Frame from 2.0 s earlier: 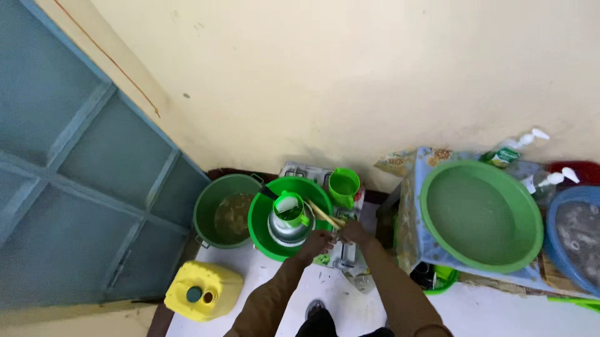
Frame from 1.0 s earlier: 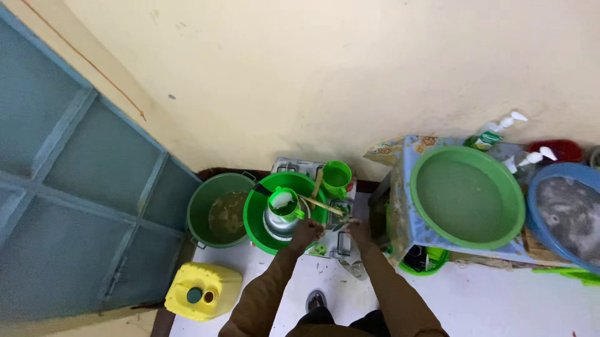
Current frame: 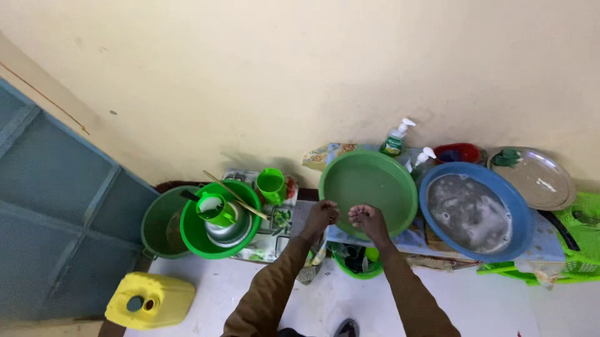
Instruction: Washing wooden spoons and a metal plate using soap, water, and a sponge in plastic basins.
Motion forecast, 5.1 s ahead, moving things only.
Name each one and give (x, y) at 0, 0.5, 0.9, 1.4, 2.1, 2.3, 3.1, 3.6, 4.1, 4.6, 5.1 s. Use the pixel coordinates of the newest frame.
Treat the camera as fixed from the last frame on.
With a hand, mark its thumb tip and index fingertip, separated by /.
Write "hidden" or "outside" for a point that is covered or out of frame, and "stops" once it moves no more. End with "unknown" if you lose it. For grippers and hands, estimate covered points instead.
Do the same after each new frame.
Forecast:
round metal plate: (532, 178) (532, 178) (532, 178) (532, 178) (532, 178) (532, 186) (505, 206) (461, 222) (467, 216) (458, 213) (450, 212)
green scouring sponge: (506, 157) (506, 157) (506, 157) (506, 157) (506, 157) (506, 157) (478, 179) (444, 199) (429, 211) (421, 204) (413, 196)
left hand: (332, 205)/(334, 204) (343, 204)/(348, 205) (364, 207)/(370, 209) (384, 196)/(390, 195) (410, 192)/(415, 190) (407, 195)/(412, 192) (422, 206)/(411, 196) (392, 223)/(370, 206) (396, 211)/(382, 202) (385, 204)/(384, 202) (388, 206)/(379, 200)
right hand: (354, 210)/(350, 207) (363, 207)/(359, 206) (385, 207)/(380, 207) (435, 196)/(426, 206) (480, 221)/(476, 199) (474, 207)/(469, 195) (444, 247)/(441, 242) (428, 225)/(422, 208) (412, 227)/(408, 216) (398, 221)/(398, 210) (392, 215)/(387, 200)

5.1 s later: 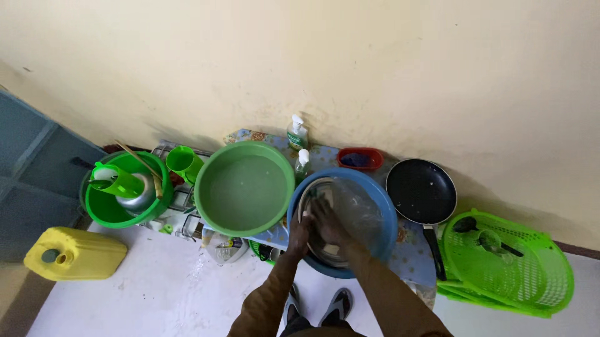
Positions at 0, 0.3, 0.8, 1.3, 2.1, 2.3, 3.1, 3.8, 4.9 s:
round metal plate: (333, 222) (331, 222) (334, 216) (326, 217) (319, 197) (321, 189) (327, 217) (342, 215) (339, 205)
green scouring sponge: (319, 199) (316, 200) (312, 202) (322, 196) (338, 186) (339, 194) (344, 229) (353, 224) (348, 213)
left hand: (304, 207)/(301, 200) (297, 208)/(298, 201) (309, 201)/(303, 194) (304, 207)/(303, 198) (300, 193)/(298, 178) (299, 186)/(294, 172) (287, 202)/(287, 193) (288, 173)/(295, 176) (308, 138)/(309, 145)
right hand: (309, 216)/(308, 200) (325, 227)/(333, 212) (313, 217)/(310, 198) (328, 226)/(336, 214) (321, 198)/(333, 183) (303, 208)/(315, 203) (363, 223)/(357, 212) (371, 224)/(369, 227) (369, 216)/(364, 215)

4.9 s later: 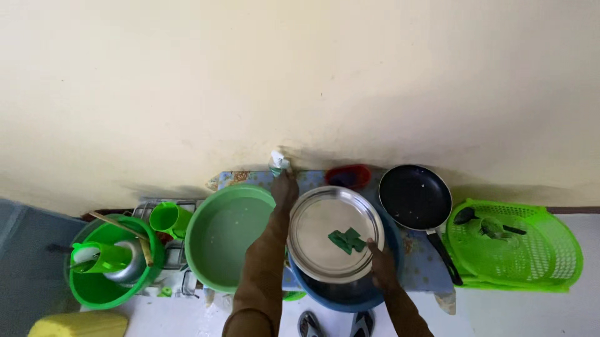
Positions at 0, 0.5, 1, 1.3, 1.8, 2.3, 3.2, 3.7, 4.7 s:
round metal plate: (336, 234) (346, 220) (345, 215) (347, 229) (344, 246) (341, 245) (357, 239) (349, 241) (364, 232)
green scouring sponge: (347, 241) (357, 227) (357, 221) (362, 233) (345, 258) (342, 252) (329, 225) (337, 238) hidden
left hand: (290, 171)/(292, 177) (294, 173)/(291, 179) (291, 168)/(279, 165) (301, 228)/(294, 222) (304, 245)/(307, 237) (296, 245)/(296, 238) (312, 239)/(316, 235) (306, 238)/(304, 226) (331, 253)/(323, 224)
right hand: (368, 239)/(362, 237) (373, 219)/(387, 223) (381, 216)/(383, 217) (381, 231)/(389, 223) (328, 285)/(326, 261) (335, 279)/(333, 256) (318, 257)/(315, 236) (326, 266)/(320, 244) (329, 205)/(323, 206)

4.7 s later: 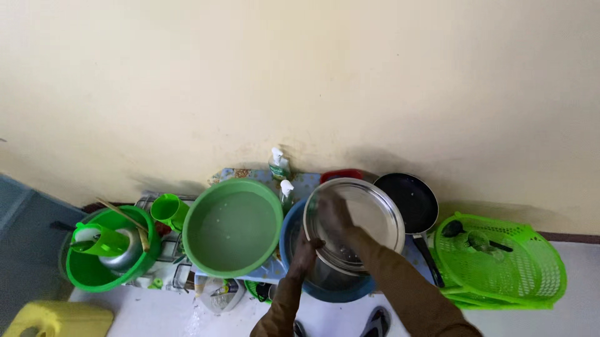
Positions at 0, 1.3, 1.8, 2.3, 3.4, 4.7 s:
round metal plate: (353, 226) (336, 230) (341, 231) (342, 230) (337, 227) (336, 223)
green scouring sponge: hidden (339, 206) (328, 218) (310, 212) (307, 227) (316, 235)
left hand: (322, 243)/(315, 217) (307, 247)/(300, 222) (300, 233)/(293, 220) (300, 226)/(299, 219) (295, 217)/(297, 216) (291, 220)/(295, 215)
right hand: (322, 200)/(317, 200) (351, 196)/(344, 190) (322, 249)/(319, 223) (303, 245)/(303, 220) (298, 258)/(302, 236) (315, 270)/(309, 242)

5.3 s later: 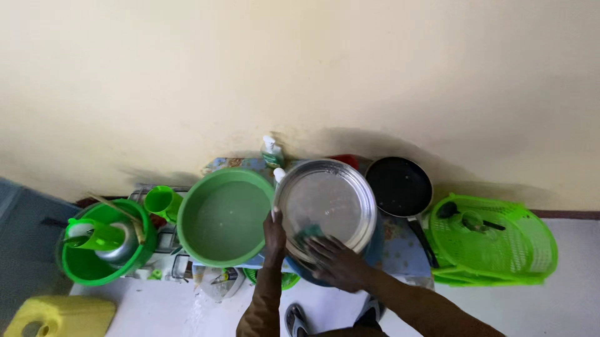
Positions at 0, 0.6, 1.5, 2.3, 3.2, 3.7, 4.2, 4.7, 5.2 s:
round metal plate: (325, 211) (331, 211) (311, 195) (324, 216) (314, 178) (317, 216) (318, 205) (321, 182) (329, 196)
green scouring sponge: (309, 236) (301, 218) (348, 223) hidden (343, 211) (331, 170) (360, 173) (339, 223) (370, 166)
left hand: (279, 206)/(286, 206) (283, 205)/(290, 203) (279, 210)/(264, 202) (300, 198)/(301, 195) (287, 194)/(271, 195) (301, 182)/(301, 164) (280, 184)/(278, 185) (290, 205)/(290, 215) (292, 176)/(295, 183)
right hand: (311, 275)/(306, 248) (298, 249)/(293, 228) (341, 216)/(354, 214) (327, 174)/(321, 166) (336, 196)/(354, 198) (335, 177)/(334, 166) (356, 175)/(357, 179) (334, 213)/(344, 216) (363, 166)/(371, 172)

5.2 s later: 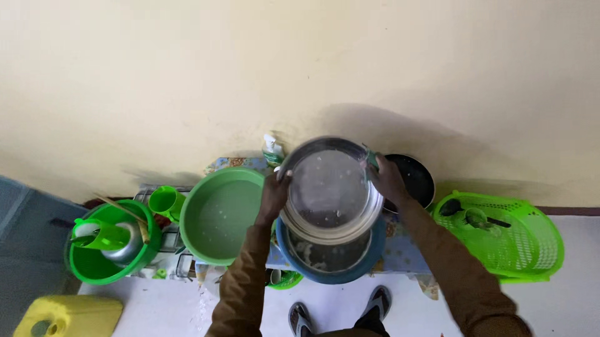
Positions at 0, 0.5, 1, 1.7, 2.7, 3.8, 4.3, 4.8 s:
round metal plate: (331, 190) (321, 177) (326, 197) (311, 182) (325, 195) (345, 202) (358, 210) (344, 205)
green scouring sponge: (371, 160) (349, 217) (363, 157) (357, 226) (329, 203) (335, 193) (337, 179) (340, 166)
left hand: (293, 170)/(297, 178) (298, 201)/(303, 200) (289, 186)/(290, 196) (278, 204)/(286, 209) (291, 210)/(293, 206) (310, 206)/(303, 204) (313, 208)/(311, 200) (296, 203)/(295, 198)
right hand: (365, 161)/(372, 167) (340, 209)/(347, 207) (357, 164)/(364, 161) (352, 218)/(349, 226) (332, 205)/(331, 197) (331, 223)/(331, 202) (318, 222)/(317, 203) (329, 200)/(335, 175)

